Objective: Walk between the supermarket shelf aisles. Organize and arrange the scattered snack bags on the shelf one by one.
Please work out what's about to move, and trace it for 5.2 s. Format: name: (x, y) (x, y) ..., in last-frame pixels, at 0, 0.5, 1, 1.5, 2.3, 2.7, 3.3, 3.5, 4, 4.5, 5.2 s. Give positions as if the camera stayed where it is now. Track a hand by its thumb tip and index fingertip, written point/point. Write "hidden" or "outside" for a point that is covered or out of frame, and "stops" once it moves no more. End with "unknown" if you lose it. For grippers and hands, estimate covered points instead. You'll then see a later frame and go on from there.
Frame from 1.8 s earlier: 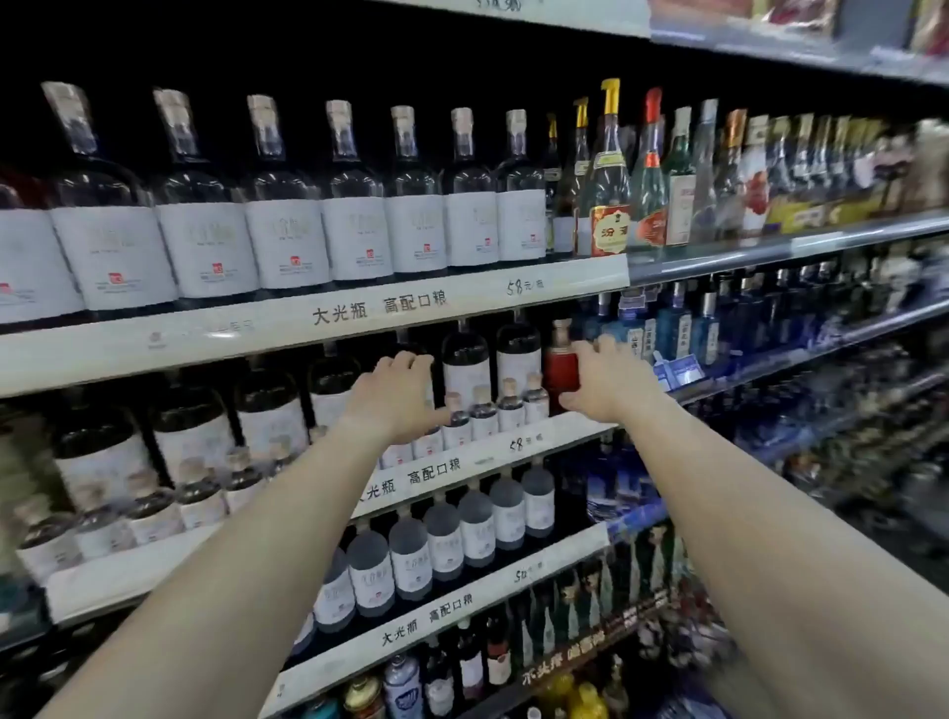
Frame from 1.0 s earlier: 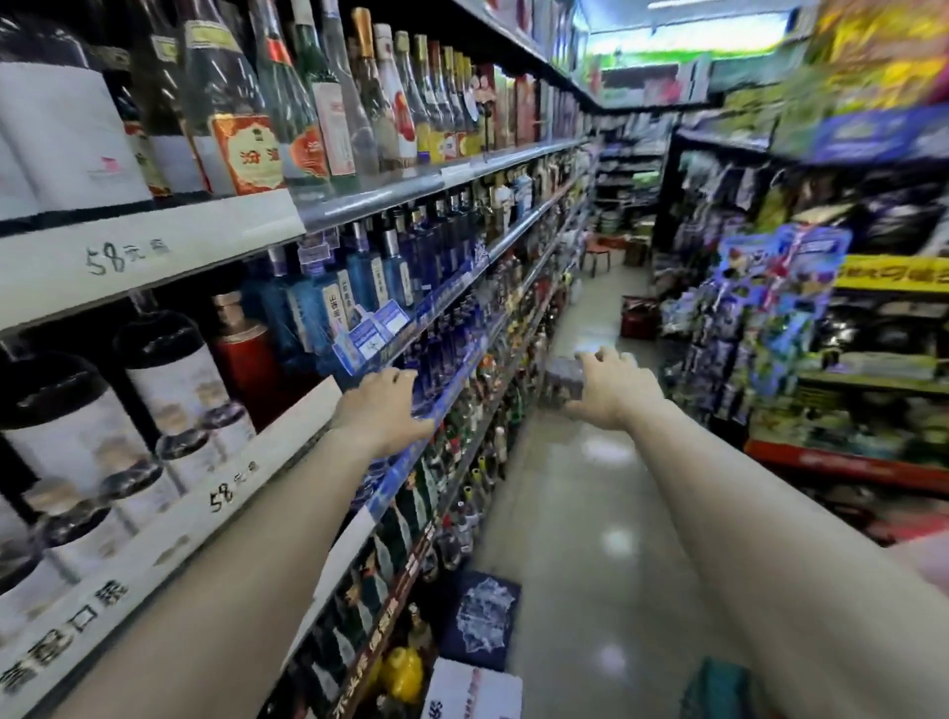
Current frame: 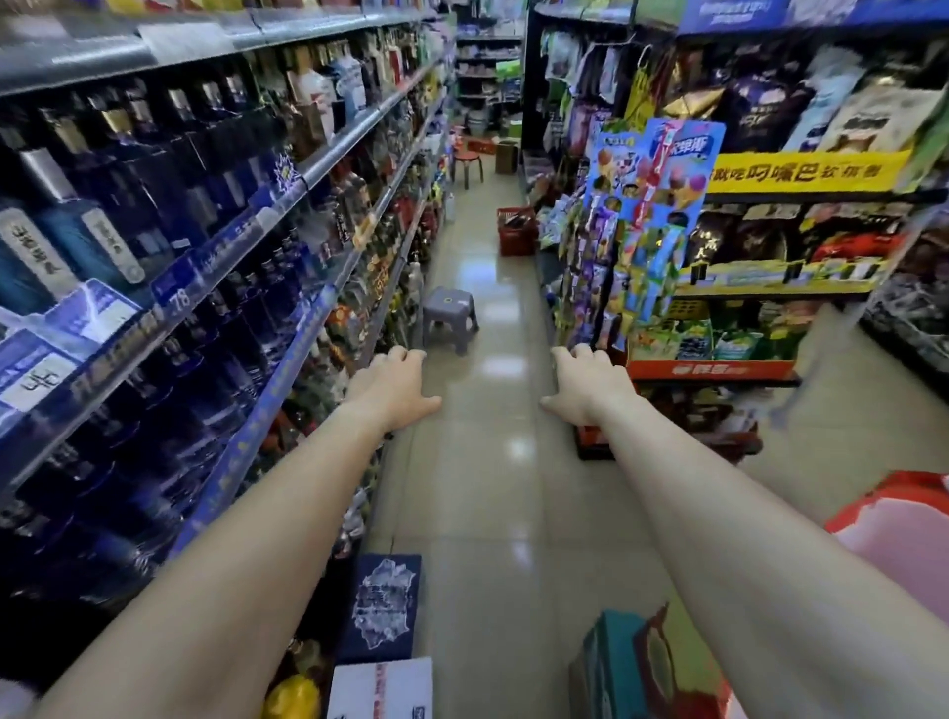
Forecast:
left hand: (442, 397)/(420, 352) (436, 342)/(420, 319) (449, 283)/(439, 268) (454, 238)/(444, 229) (464, 191)/(458, 188) (486, 173)/(480, 171) (496, 154)/(491, 153) (501, 151)/(498, 150) (520, 144)/(518, 143) (540, 150)/(547, 150) (552, 192)/(564, 195)
right hand: (539, 399)/(557, 355) (501, 338)/(515, 312) (495, 284)/(507, 270) (492, 235)/(500, 227) (497, 188)/(505, 183) (514, 172)/(521, 169) (524, 153)/(531, 150) (526, 151)/(533, 149) (537, 148)/(544, 148) (549, 152)/(562, 156) (553, 196)/(570, 201)

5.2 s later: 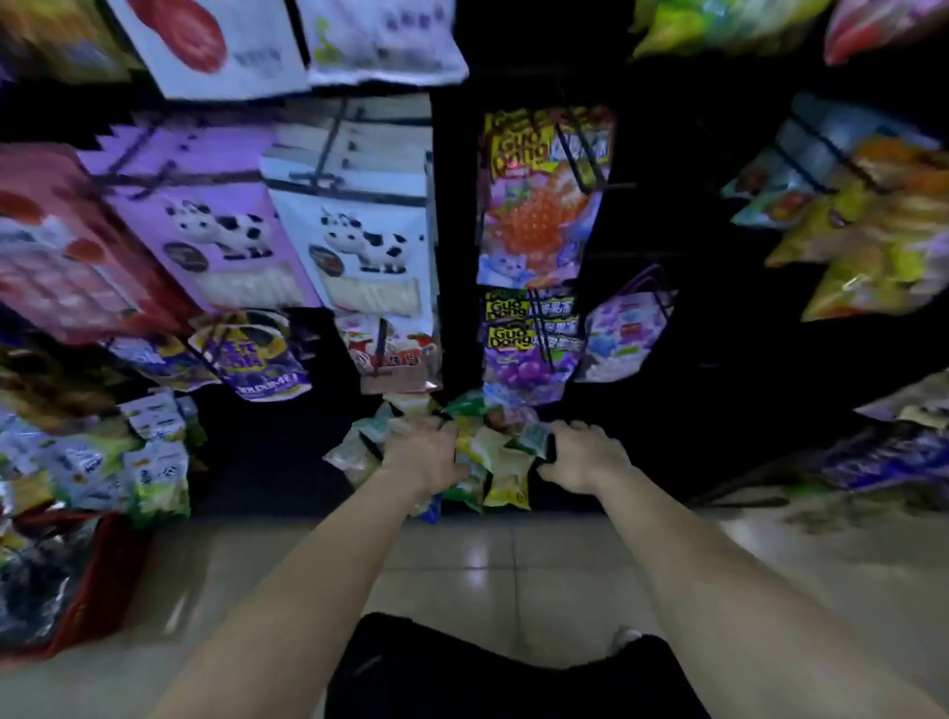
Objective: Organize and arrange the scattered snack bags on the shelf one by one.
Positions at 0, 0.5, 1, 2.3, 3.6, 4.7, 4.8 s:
green and white snack bag: (531, 439) (531, 439) (531, 439) (577, 440) (595, 452) (619, 404) (619, 404)
left hand: (471, 468)/(453, 428) (509, 485)/(496, 458) (508, 530)/(497, 497) (541, 461)/(538, 434) (591, 452)/(586, 428) (574, 433)/(574, 407) (549, 446)/(548, 419)
right hand: (532, 468)/(545, 417) (558, 487)/(565, 458) (566, 532)/(576, 499) (587, 446)/(590, 438) (619, 462)/(629, 441) (600, 465)/(605, 449) (594, 465)/(598, 447)

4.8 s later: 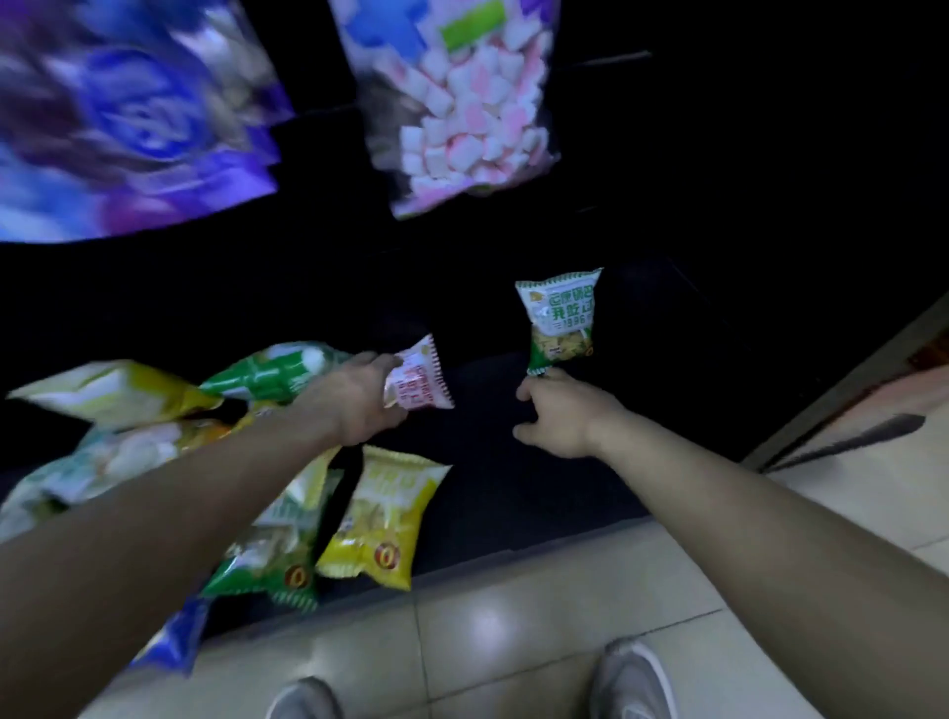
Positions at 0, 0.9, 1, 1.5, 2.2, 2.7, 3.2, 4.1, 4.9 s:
yellow and white snack bag: (383, 517) (383, 517) (351, 523) (336, 491) (402, 478) (554, 359) (589, 345) (578, 339) (578, 339)
red and white snack bag: (411, 379) (411, 379) (411, 379) (411, 379) (411, 379) (411, 379) (411, 379) (411, 379) (362, 416)
left hand: (404, 412)/(397, 356) (290, 513)/(290, 456) (291, 514)/(292, 454) (302, 493)/(294, 421) (407, 485)/(396, 395) (554, 366)/(528, 315) (583, 352)/(560, 306) (305, 433)/(285, 382) (307, 432)/(290, 389)
right hand: (513, 427)/(519, 389) (377, 528)/(431, 458) (373, 535)/(426, 475) (384, 504)/(392, 427) (465, 475)/(491, 343) (593, 450)/(613, 385) (590, 465)/(602, 418) (407, 424)/(420, 381) (403, 448)/(417, 395)

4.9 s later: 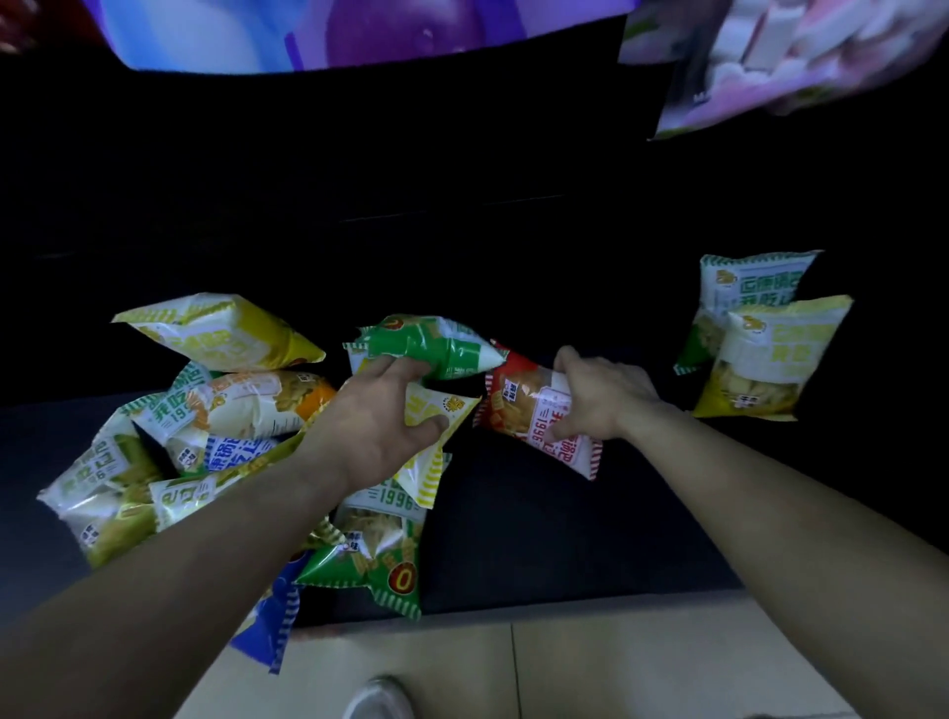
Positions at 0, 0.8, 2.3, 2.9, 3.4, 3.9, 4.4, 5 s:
red and white snack bag: (540, 411) (813, 700) (745, 524) (813, 411) (820, 424) (810, 430) stops
green and white snack bag: (426, 347) (426, 347) (426, 347) (426, 347) (426, 347) (426, 347) (453, 367) (449, 357)
left hand: (446, 413)/(425, 356) outside/(714, 462) (738, 547)/(711, 447) (831, 412)/(773, 354) (834, 426)/(773, 345) (548, 499)/(515, 388) (364, 484)/(338, 389) (308, 471)/(286, 408)
right hand: (540, 445)/(559, 382) outside/(828, 519) (899, 529)/(925, 370) outside outside (788, 552)/(778, 458) (450, 463)/(471, 404) (406, 379)/(455, 339)

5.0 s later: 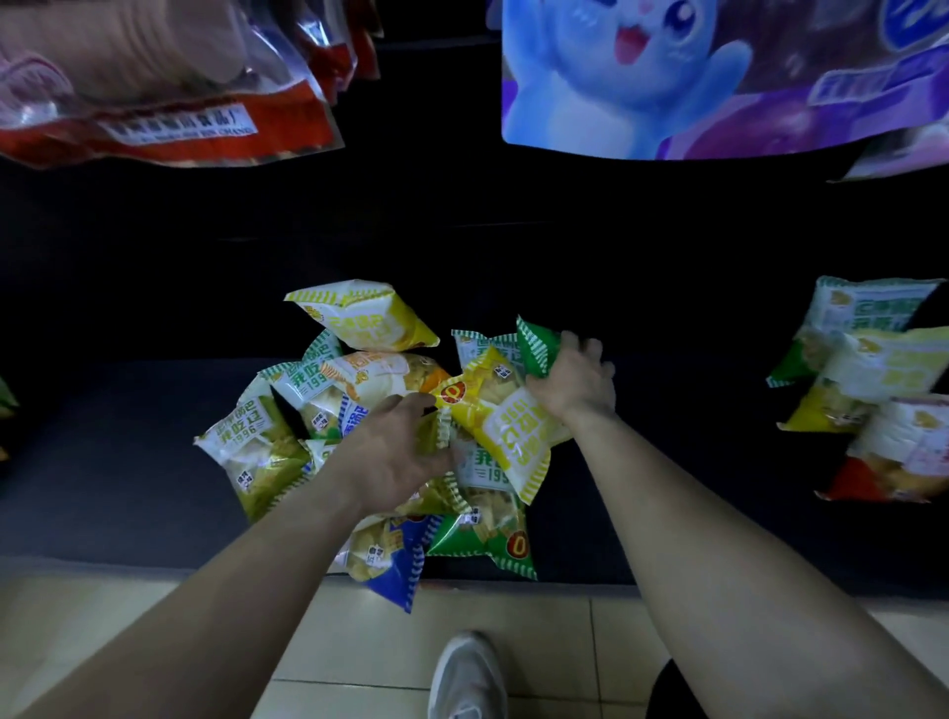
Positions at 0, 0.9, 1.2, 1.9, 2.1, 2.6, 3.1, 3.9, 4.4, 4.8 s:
green and white snack bag: (540, 350) (717, 410) (785, 459) (868, 365) (935, 376) (920, 394) (864, 494) (891, 445) (946, 526) outside
left hand: (464, 446)/(433, 389) (695, 488)/(645, 328) (873, 576)/(850, 427) outside/(910, 325) outside outside/(896, 339) (898, 587)/(919, 402) (868, 495)/(793, 382) outside/(944, 429) outside
right hand: (524, 371)/(567, 337) (797, 465)/(780, 362) (938, 546)/(891, 421) outside outside outside outside/(947, 376) outside outside outside

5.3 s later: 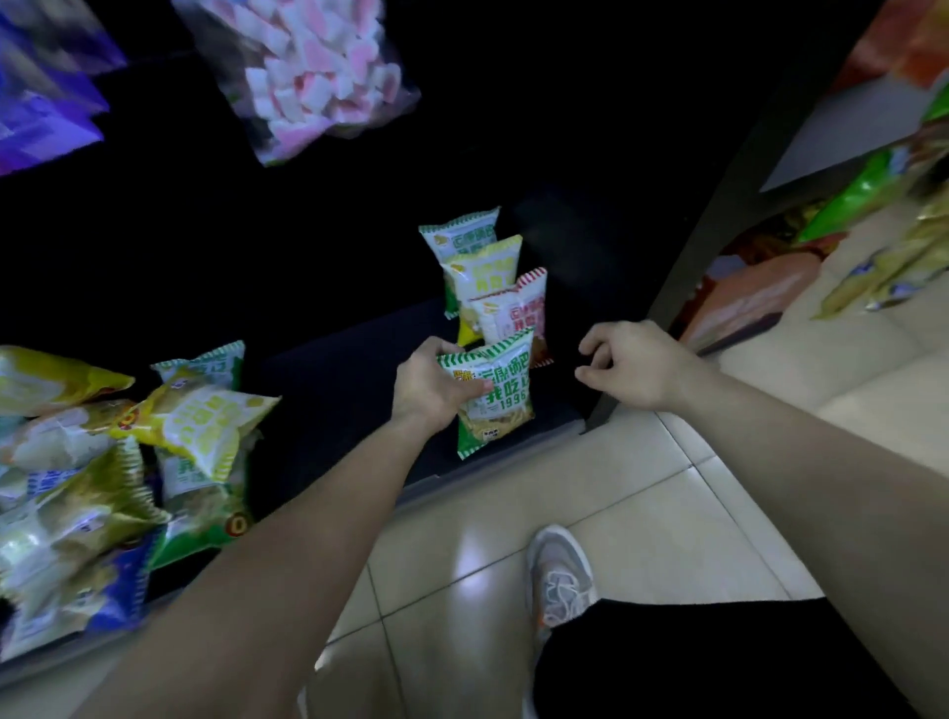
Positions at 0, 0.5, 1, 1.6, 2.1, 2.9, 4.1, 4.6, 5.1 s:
green and white snack bag: (491, 393) (541, 364) (528, 366) stops
yellow and white snack bag: (197, 422) (197, 422) (197, 422) (197, 422) (190, 426) (168, 424) (359, 373) (376, 369) (379, 297)
left hand: (492, 386)/(461, 360) (538, 363)/(514, 337) (484, 356)/(459, 315) (124, 480)/(95, 421) (89, 475)/(76, 435) (118, 444)/(80, 362) (309, 372)/(292, 305) (368, 383)/(348, 317) (380, 308)/(348, 264)
right hand: (575, 372)/(582, 356) (575, 391)/(581, 384) (527, 391)/(525, 358) (271, 402)/(269, 361) (199, 422)/(230, 375) (204, 449)/(180, 381) (380, 376)/(381, 312) (388, 363)/(379, 280) (445, 354)/(447, 311)

